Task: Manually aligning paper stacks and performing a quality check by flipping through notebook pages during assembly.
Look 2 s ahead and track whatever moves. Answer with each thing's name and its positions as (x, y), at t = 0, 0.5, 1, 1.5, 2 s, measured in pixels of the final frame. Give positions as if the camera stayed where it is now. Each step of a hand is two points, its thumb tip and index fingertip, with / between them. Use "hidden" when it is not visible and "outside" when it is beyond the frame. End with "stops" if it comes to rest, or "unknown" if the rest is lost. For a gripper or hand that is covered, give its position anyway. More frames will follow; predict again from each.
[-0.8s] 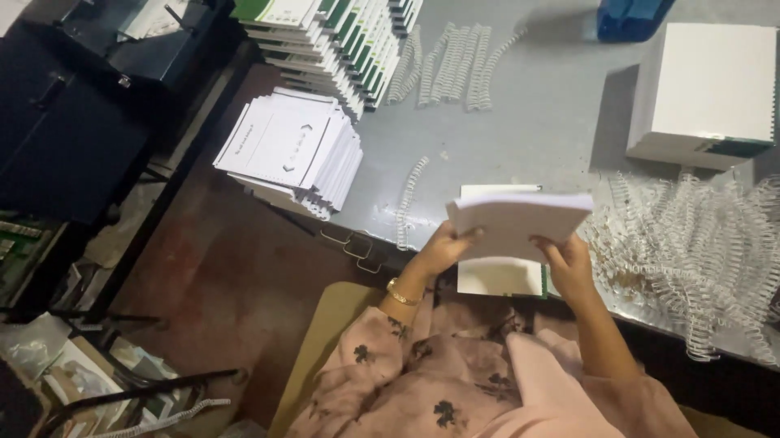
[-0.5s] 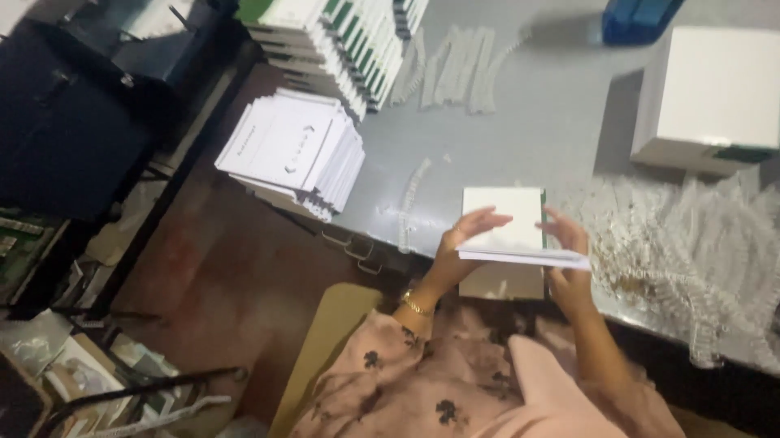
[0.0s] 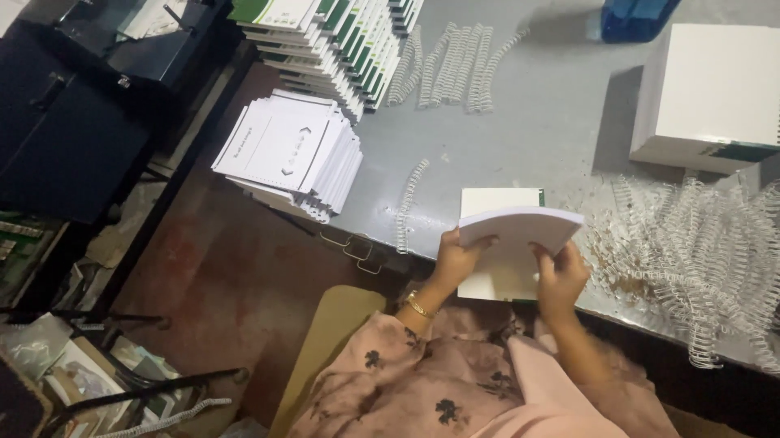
stack of punched lined paper: (518, 234) (517, 254) (514, 255) (524, 240) (523, 229)
left hand: (500, 235)/(495, 221) (492, 239)/(495, 227) (489, 248)/(481, 232) (497, 228)/(478, 226) (502, 218)/(484, 194)
right hand: (533, 249)/(543, 241) (545, 261)/(542, 248) (535, 251)/(537, 246) (538, 249)/(553, 246) (541, 237)/(555, 229)

